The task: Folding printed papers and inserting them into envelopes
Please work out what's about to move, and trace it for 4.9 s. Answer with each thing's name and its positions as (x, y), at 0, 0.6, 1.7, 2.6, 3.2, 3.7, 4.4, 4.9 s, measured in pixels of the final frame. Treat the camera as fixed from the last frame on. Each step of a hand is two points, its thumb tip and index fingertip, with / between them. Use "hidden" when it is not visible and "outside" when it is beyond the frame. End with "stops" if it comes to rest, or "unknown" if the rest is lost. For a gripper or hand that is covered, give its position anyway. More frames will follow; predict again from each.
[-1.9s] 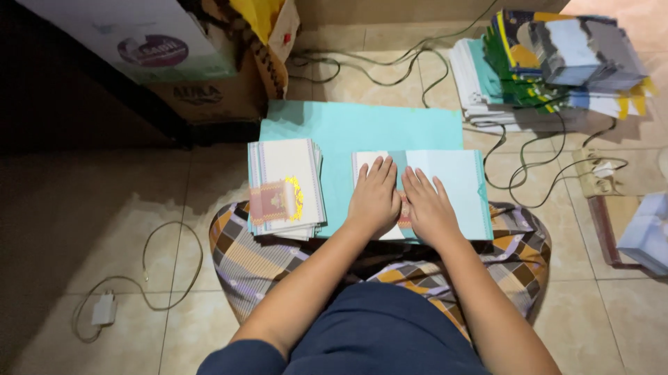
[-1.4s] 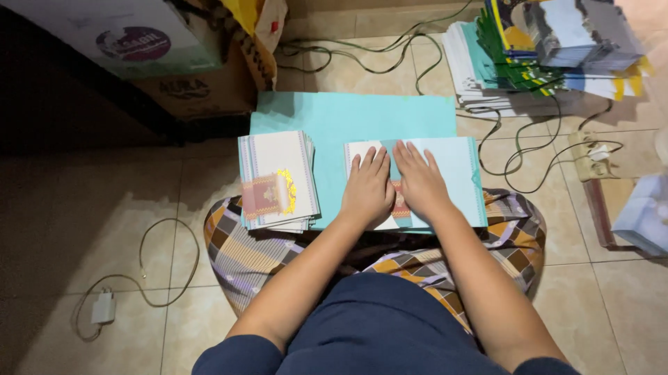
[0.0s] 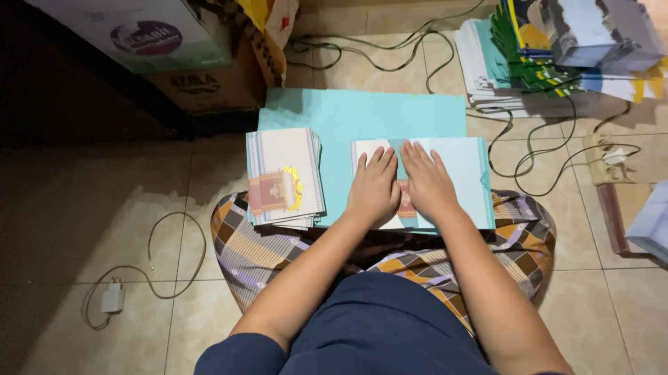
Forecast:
left hand: (395, 182)/(396, 157) (394, 182)/(395, 157) (407, 189)/(405, 188) (399, 183)/(397, 156) (397, 181)/(393, 154) (397, 181)/(391, 153) (397, 182)/(396, 155) (412, 159)/(412, 137)
right hand: (412, 175)/(401, 150) (411, 168)/(399, 145) (433, 209)/(429, 185) (411, 216)/(405, 189) (410, 194)/(404, 169) (406, 168)/(400, 146) (407, 171)/(403, 148) (416, 220)/(412, 195)

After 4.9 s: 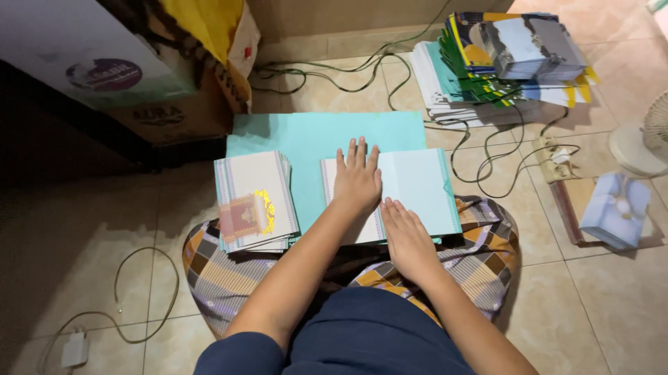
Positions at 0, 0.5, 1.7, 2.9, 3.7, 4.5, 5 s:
cream and teal printed card: (353, 200) (351, 199) (296, 180) (255, 193) stops
cream and teal printed card: (415, 190) (415, 190) (415, 190) (396, 187) (372, 187) stops
left hand: (378, 171)/(376, 150) (375, 204)/(371, 176) (277, 219)/(268, 178) (383, 194)/(392, 185) (359, 188)/(356, 160) (385, 181)/(392, 160) (382, 180)/(387, 156)
right hand: (387, 229)/(382, 205) (378, 190)/(373, 168) (391, 199)/(386, 201) (410, 219)/(399, 194) (369, 237)/(362, 210) (399, 216)/(390, 193) (508, 107)/(483, 98)

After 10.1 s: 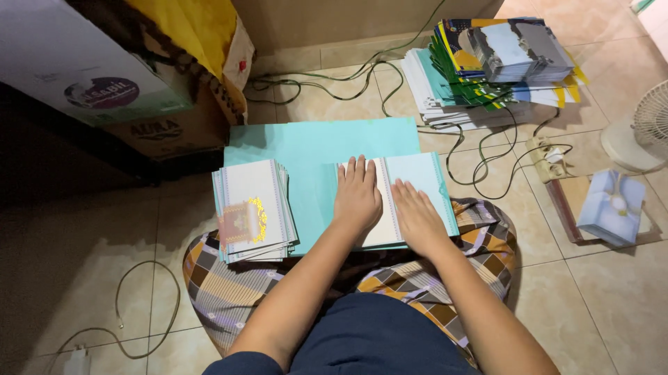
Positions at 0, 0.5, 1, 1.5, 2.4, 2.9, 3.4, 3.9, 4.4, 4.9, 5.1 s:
cream and teal printed card: (365, 202) (365, 203) (364, 201) (365, 203) (355, 198) (349, 206) stops
left hand: (373, 186)/(371, 163) (373, 186)/(371, 163) (372, 185)/(371, 162) (371, 186)/(370, 163) (325, 187)/(307, 163) (359, 193)/(357, 167) (359, 195)/(356, 169) (358, 196)/(355, 172) (359, 196)/(354, 172) (365, 184)/(366, 161) (365, 196)/(363, 172)
right hand: (397, 209)/(391, 187) (398, 216)/(388, 195) (390, 179)/(383, 158) (399, 237)/(408, 211) (399, 219)/(398, 207) (373, 225)/(374, 214) (384, 229)/(368, 204) (376, 193)/(361, 171) (379, 202)/(364, 180) (389, 238)/(378, 211) (380, 215)/(372, 191)

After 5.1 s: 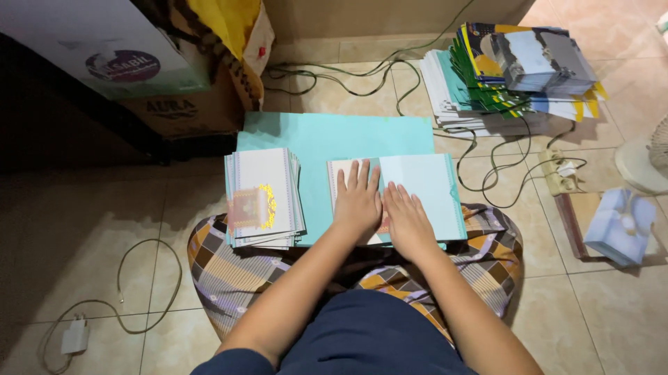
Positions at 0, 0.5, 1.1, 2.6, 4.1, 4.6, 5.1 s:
cream and teal printed card: (359, 201) (360, 201) (369, 199) (358, 202) (357, 201) (351, 205) (289, 176)
left hand: (377, 194)/(377, 170) (370, 201)/(367, 173) (380, 199)/(382, 187) (373, 191)/(365, 166) (377, 194)/(371, 168) (373, 256)/(379, 229) (272, 220)/(270, 187)
right hand: (391, 214)/(385, 189) (395, 233)/(386, 206) (402, 222)/(405, 188) (392, 234)/(382, 207) (394, 228)/(388, 204) (410, 221)/(400, 212) (396, 226)/(396, 213)

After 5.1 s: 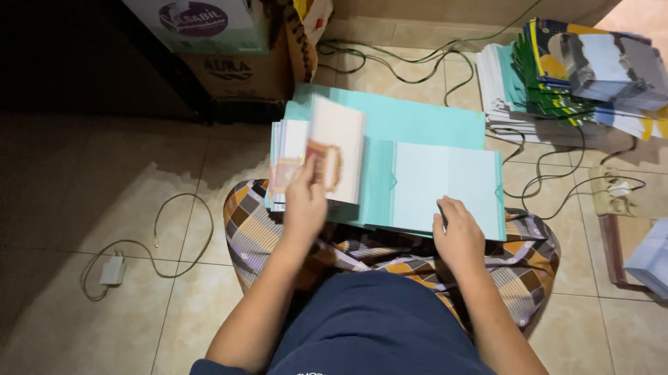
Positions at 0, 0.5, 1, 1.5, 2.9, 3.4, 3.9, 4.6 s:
cream and teal printed card: (335, 150) (309, 162) stops
cream and teal printed card: (443, 189) (443, 189) (472, 183) (457, 175) (431, 171) (431, 174) (432, 178) (434, 180)
left hand: (316, 189)/(318, 157) (388, 195)/(393, 175) (442, 208)/(452, 187) (436, 182)/(440, 183) (432, 176)/(437, 153) (432, 174)/(432, 150) (432, 174)/(432, 149) (437, 166)/(439, 145)
right hand: (436, 215)/(437, 203) (441, 227)/(439, 209) (489, 213)/(505, 207) (435, 228)/(435, 200) (445, 178)/(440, 155) (449, 187)/(445, 164) (448, 225)/(441, 198) (447, 216)/(443, 191)

